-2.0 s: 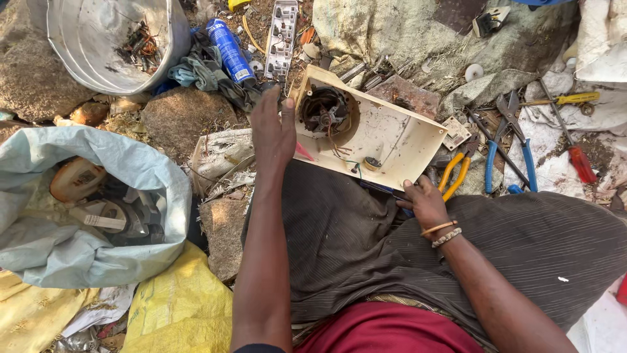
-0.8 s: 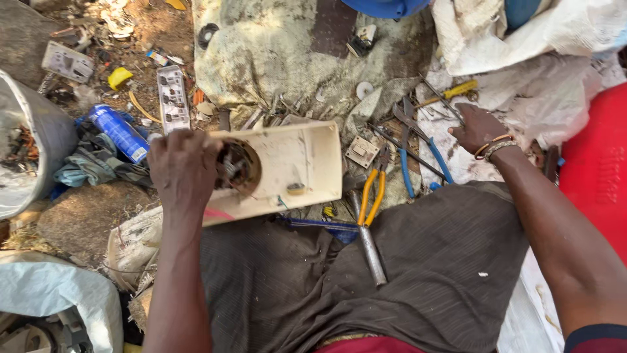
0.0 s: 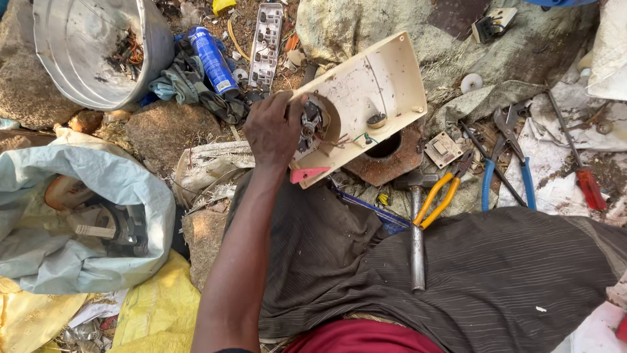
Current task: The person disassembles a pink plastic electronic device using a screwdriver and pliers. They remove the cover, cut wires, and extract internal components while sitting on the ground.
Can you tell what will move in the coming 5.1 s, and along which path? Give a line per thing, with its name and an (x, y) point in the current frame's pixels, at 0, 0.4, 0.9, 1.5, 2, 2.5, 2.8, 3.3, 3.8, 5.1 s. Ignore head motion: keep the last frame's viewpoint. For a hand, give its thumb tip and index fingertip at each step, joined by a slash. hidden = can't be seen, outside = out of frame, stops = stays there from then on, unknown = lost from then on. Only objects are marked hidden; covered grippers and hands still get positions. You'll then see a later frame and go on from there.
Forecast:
yellow-handled screwdriver: (520, 155) (454, 193) (367, 162) (365, 152) (373, 152) (368, 143) (368, 140) (363, 139) stops
left hand: (302, 97)/(290, 95) (310, 83)/(298, 86) (316, 82)/(302, 92) (322, 81)/(306, 91) (323, 86)/(308, 95) (324, 75)/(309, 90) (325, 75)/(309, 88) (321, 72)/(305, 86) (320, 73)/(304, 87) (313, 77)/(286, 57)
right hand: (581, 155)/(591, 146) (473, 213)/(479, 198) (376, 177)/(384, 165) (393, 169)/(376, 154) (378, 160)/(388, 161) (379, 148)/(386, 132) (381, 153)/(403, 145) (384, 154)/(394, 141) (381, 152)/(387, 137) (374, 151)/(385, 139)

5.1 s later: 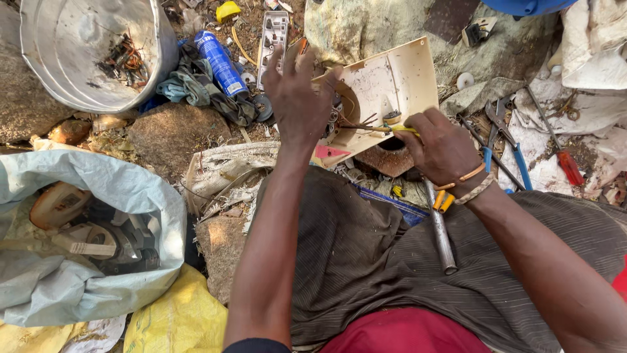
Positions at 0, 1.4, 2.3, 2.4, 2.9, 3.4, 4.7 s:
cream and pink plastic appliance housing with motor: (364, 103) (365, 102) (360, 99) (361, 94) (362, 94) (369, 108) (336, 81)
yellow-handled screwdriver: (387, 128) (383, 127) (388, 125) (387, 123) (384, 125) (416, 141) (407, 182)
left hand: (343, 70)/(313, 53) (324, 77)/(314, 72) (346, 137)/(331, 134) (333, 129)/(335, 111) (305, 118)/(319, 65) (314, 100)/(307, 123) (310, 112)/(287, 72)
right hand: (401, 138)/(409, 127) (390, 135)/(394, 126) (399, 134)/(407, 122) (396, 133)/(406, 121) (394, 137)/(404, 126) (433, 155)/(440, 146) (422, 206)/(430, 199)

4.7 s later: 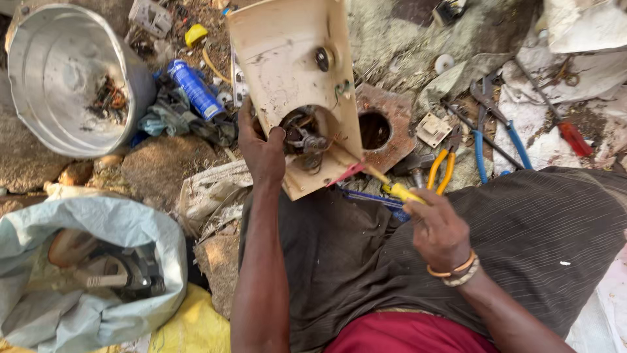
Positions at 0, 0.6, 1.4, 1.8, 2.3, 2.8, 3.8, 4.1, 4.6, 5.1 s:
yellow-handled screwdriver: (386, 182) (368, 169) (368, 165) (367, 166) (368, 167) (361, 159) (361, 157) (361, 152) stops
right hand: (404, 205)/(410, 197) (386, 184)/(386, 169) (382, 180)/(388, 167) (380, 179)/(384, 165) (379, 180)/(392, 166) (376, 171)/(374, 153) (373, 162)/(370, 156) (375, 165)/(375, 147) (371, 159)/(374, 138) (377, 162)/(379, 138)

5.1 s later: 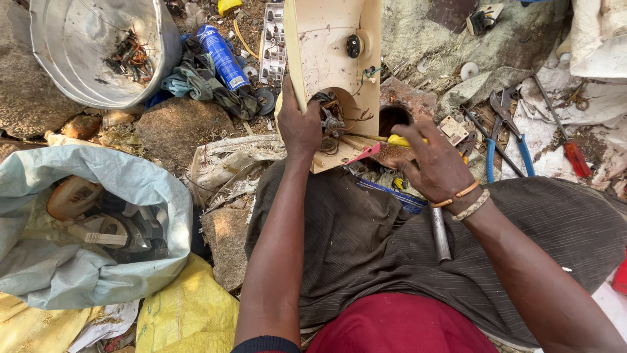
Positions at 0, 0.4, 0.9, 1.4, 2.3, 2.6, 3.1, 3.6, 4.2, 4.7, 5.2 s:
cream and pink plastic appliance housing with motor: (333, 78) (333, 80) (307, 77) (306, 86) (307, 106) (311, 103) stops
yellow-handled screwdriver: (388, 139) (387, 141) (422, 147) (403, 180) (373, 183) (374, 181) (368, 183) stops
left hand: (312, 101)/(286, 71) (313, 102)/(286, 70) (300, 110)/(270, 92) (266, 82)/(191, 62) (240, 82)/(231, 66) (245, 75)/(237, 59) stops
right hand: (399, 153)/(405, 130) (404, 157)/(400, 138) (442, 161)/(442, 159) (427, 201)/(427, 190) (386, 199)/(399, 188) (386, 201)/(398, 188) (379, 205)/(389, 188) (380, 204)/(388, 188) (387, 207)/(387, 190) (385, 206)/(388, 190) (391, 207)/(385, 190)

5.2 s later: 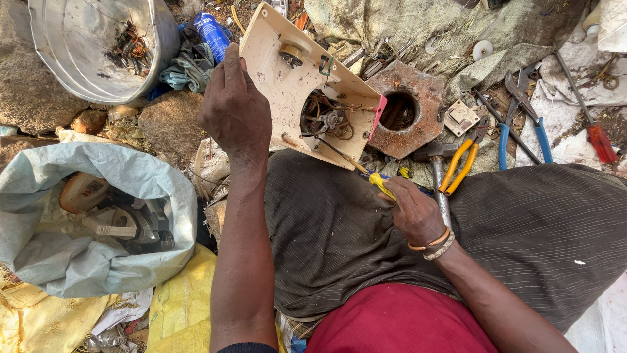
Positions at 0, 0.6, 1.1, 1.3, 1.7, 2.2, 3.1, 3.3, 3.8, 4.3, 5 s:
yellow-handled screwdriver: (369, 175) (370, 171) (375, 159) (369, 162) (373, 159) (379, 167) (372, 170) (374, 169) (373, 168) (373, 166) (371, 161)
right hand: (395, 197)/(388, 181) (386, 185)/(383, 175) (388, 173)/(399, 160) (380, 178)/(388, 160) (383, 172)/(393, 157) (391, 180)/(399, 169) (390, 187)/(392, 173) (393, 188)/(393, 172) (390, 188)/(392, 171) (388, 183)/(393, 166) (391, 177)/(383, 159)

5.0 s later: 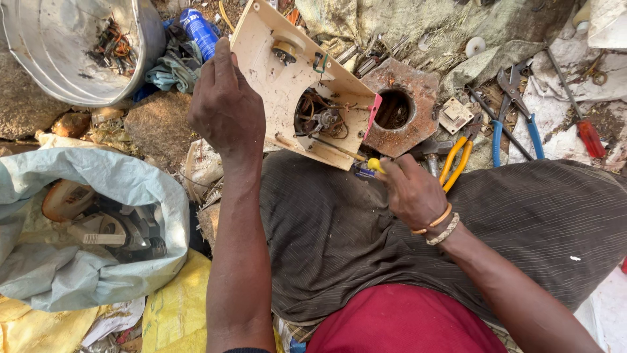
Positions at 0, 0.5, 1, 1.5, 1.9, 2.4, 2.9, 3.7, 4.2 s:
cream and pink plastic appliance housing with motor: (303, 85) (303, 85) (302, 85) (301, 86) (298, 88) (296, 89) (294, 89) (291, 89) (257, 123)
yellow-handled screwdriver: (367, 161) (369, 155) (363, 158) (365, 159) (362, 160) (361, 160) (362, 157) (375, 156) (411, 132)
left hand: (229, 57)/(219, 40) (232, 55)/(220, 39) (231, 56)/(219, 40) (230, 58)/(219, 41) (222, 63)/(212, 47) (219, 65)/(208, 46) (218, 66)/(208, 49) (212, 70)/(201, 55) (187, 152)/(163, 136)
right hand: (387, 176)/(379, 159) (383, 168)/(390, 154) (382, 174)/(376, 160) (377, 172)/(378, 161) (369, 177)/(383, 160) (372, 176)/(376, 165) (365, 179)/(372, 161) (389, 168)/(394, 153) (416, 154)/(403, 145)

